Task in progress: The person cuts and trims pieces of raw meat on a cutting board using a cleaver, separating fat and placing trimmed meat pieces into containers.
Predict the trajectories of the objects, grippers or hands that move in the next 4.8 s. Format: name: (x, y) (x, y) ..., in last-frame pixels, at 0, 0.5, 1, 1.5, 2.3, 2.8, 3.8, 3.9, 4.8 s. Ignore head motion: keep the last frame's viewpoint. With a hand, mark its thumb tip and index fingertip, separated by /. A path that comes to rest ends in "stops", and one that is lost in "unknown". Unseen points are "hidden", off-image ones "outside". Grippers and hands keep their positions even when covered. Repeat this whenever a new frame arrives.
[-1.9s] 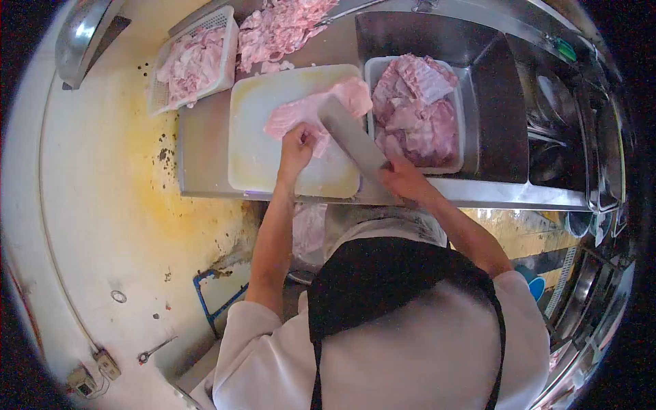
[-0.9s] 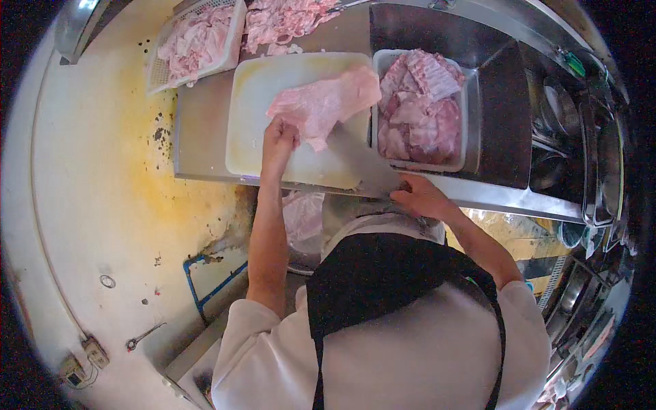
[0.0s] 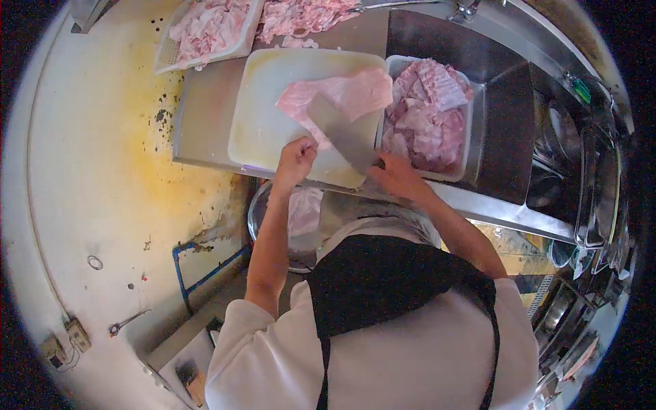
steel cleaver: (340, 131) (353, 148) (297, 127) (373, 166) (448, 151) (427, 129) (389, 115) (386, 104) (374, 103)
slab of pink raw meat: (337, 99) (331, 102) (331, 98) (334, 99) (335, 62) (341, 88) (340, 79) (348, 77) (346, 76)
small scrap of fat: hidden hidden (314, 148) (190, 50) hidden hidden hidden hidden hidden
left hand: (312, 150)/(313, 150) (305, 156)/(302, 146) (312, 154)/(309, 152) (198, 40)/(199, 36) (340, 32)/(332, 25) (300, 114)/(296, 103) (356, 89)/(359, 86) (354, 88)/(357, 86) (347, 88)/(349, 85)
right hand: (369, 172)/(370, 159) (392, 181)/(396, 170) (338, 154)/(340, 140) (404, 209)/(411, 201) (444, 196)/(444, 194) (429, 174)/(430, 168) (393, 158)/(395, 154) (388, 145)/(388, 143) (381, 144)/(383, 141)

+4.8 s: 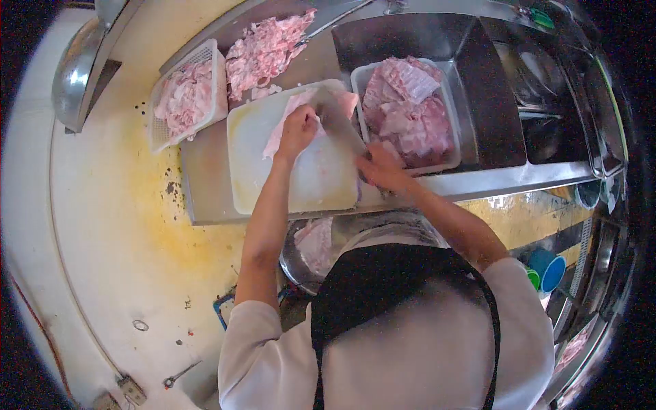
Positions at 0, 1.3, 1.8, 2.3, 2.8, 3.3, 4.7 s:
steel cleaver: (339, 125) (344, 136) (327, 164) (318, 175) (310, 179) (306, 171) (289, 142)
left hand: (312, 120)/(313, 117) (308, 129)/(307, 127) (297, 130)/(298, 130) (287, 126)/(290, 129) (273, 127)/(278, 131) (254, 125)/(260, 128) (264, 133)/(266, 136)
right hand: (357, 160)/(360, 157) (363, 172)/(365, 166) (339, 198)/(344, 199) (326, 207)/(331, 203) (321, 210)/(325, 209) (319, 205)/(324, 200) (298, 182)/(302, 180)

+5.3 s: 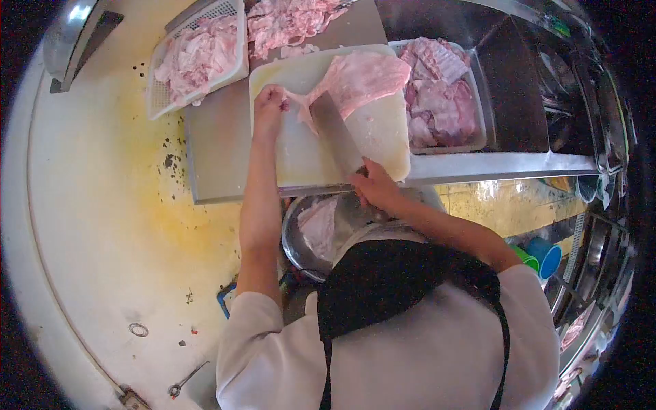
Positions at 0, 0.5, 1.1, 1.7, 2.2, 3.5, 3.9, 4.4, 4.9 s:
steel cleaver: (335, 135) (325, 136) (335, 140) (286, 96) (379, 172) (436, 153) (447, 142) (436, 127) (371, 131)
slab of pink raw meat: (358, 83) (357, 85) (352, 86) (352, 84) (349, 89) (360, 84) (364, 86) (339, 43) (326, 88)
long strip of pale fat: (298, 104) (285, 106) (272, 122) (299, 124) (216, 92) hidden hidden hidden hidden
left hand: (282, 86)/(286, 93) (262, 92)/(267, 96) (254, 115)/(256, 116) (298, 120)/(297, 114) (210, 94)/(212, 83) (349, 56)/(343, 44) (353, 75)/(349, 66) (301, 34)/(299, 31) (319, 131)/(317, 121)
right hand: (350, 169)/(353, 168) (342, 172)/(346, 169) (355, 180)/(361, 178) (314, 132)/(319, 123) (413, 207)/(417, 195) (453, 199)/(457, 191) (458, 189)/(463, 184) (447, 177)/(450, 171) (403, 170)/(409, 158)

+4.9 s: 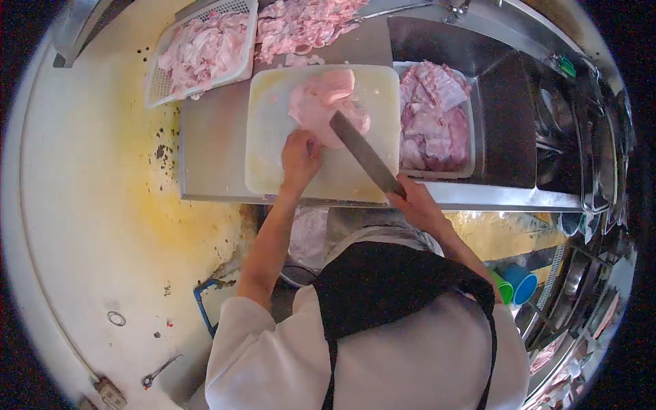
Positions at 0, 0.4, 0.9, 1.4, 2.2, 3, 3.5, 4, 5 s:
steel cleaver: (364, 153) (323, 134) (310, 130) (395, 179) (315, 139) (377, 178) (404, 174) (438, 174) (443, 148)
slab of pink raw meat: (327, 106) (326, 105) (325, 109) (326, 110) (327, 112) (329, 107) (336, 109) (341, 104) (335, 117)
thin strip of pink fat: hidden hidden hidden hidden (285, 147) (231, 87) (196, 48) hidden hidden
left hand: (314, 145)/(313, 136) (303, 138)/(303, 127) (302, 135)/(299, 129) (337, 149)/(332, 140) (274, 162)/(269, 161) (294, 111)/(290, 109) (213, 48)/(206, 43) (365, 128)/(355, 107) (284, 157)/(285, 156)
right hand: (390, 195)/(397, 183) (356, 169)/(360, 153) (337, 153)/(339, 141) (425, 220)/(433, 210) (352, 174)/(356, 158) (395, 225)/(404, 213) (417, 222)/(423, 213) (451, 220)/(456, 211) (458, 195)/(457, 187)

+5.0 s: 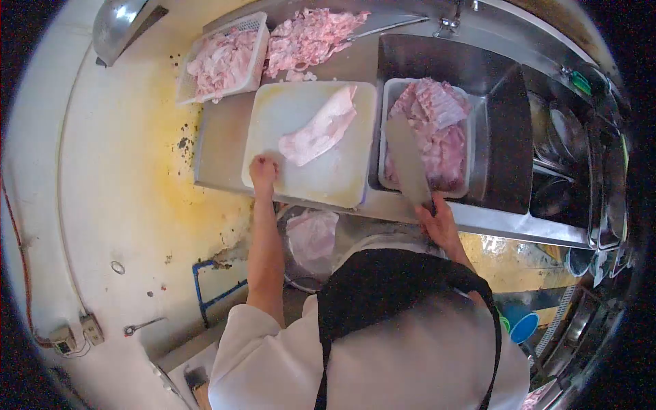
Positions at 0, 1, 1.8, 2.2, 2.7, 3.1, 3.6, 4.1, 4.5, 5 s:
steel cleaver: (408, 160) (421, 152) (321, 142) (312, 146) (291, 133) (363, 188) (325, 102) (324, 113) (353, 190) (329, 131)
slab of pink raw meat: (321, 128) (333, 91) (345, 118) (346, 119) (344, 119) (343, 119) (354, 110) (352, 112) (351, 119) (355, 115)
left hand: (273, 158)/(274, 158) (312, 79)/(316, 68) (290, 152)/(287, 147) (291, 145)/(291, 140) (292, 145)/(290, 137) (292, 156)/(292, 153) (327, 151)/(312, 129) (323, 155)/(314, 133) (321, 132)/(315, 133) (309, 129)/(309, 134)
right hand: (418, 207)/(422, 200) (425, 198)/(427, 195) (345, 175)/(353, 163) (336, 170)/(344, 162) (316, 158)/(324, 150) (390, 220)/(394, 206) (337, 128)/(341, 127) (336, 140)/(343, 139) (369, 222)/(374, 218) (336, 169)/(341, 165)

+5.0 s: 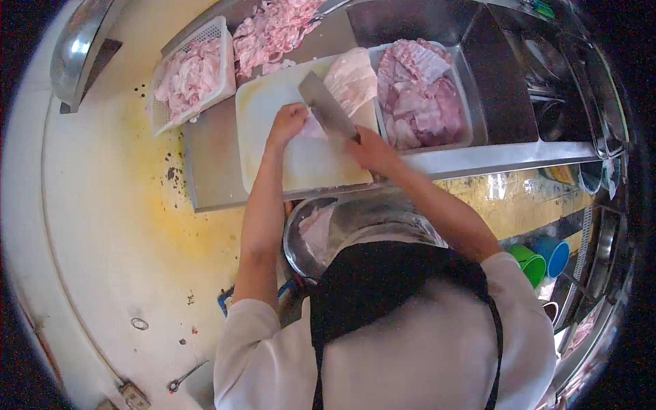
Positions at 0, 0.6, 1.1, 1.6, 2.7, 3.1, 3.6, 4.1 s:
steel cleaver: (327, 108) (331, 137) (319, 110) (377, 150) (451, 114) (428, 93) (380, 104) (330, 83)
slab of pink raw meat: (347, 87) (343, 89) (344, 87) (339, 95) (349, 74) (335, 65) (337, 81) (341, 84)
flap of pale fat: (311, 126) (296, 121) (295, 121) (171, 91) hidden hidden hidden hidden
left hand: (304, 114)/(305, 120) (287, 107)/(289, 114) (274, 110)/(277, 120) (166, 89)/(174, 88) (341, 42)/(321, 34) (292, 107)/(280, 106) (341, 115)/(323, 92) (349, 121)/(327, 103)
right hand: (347, 144)/(349, 140) (349, 170)/(354, 165) (343, 147)/(348, 143) (415, 184)/(417, 173) (463, 157)/(461, 153) (441, 138)/(440, 133) (418, 132)/(414, 122) (364, 104)/(365, 100)

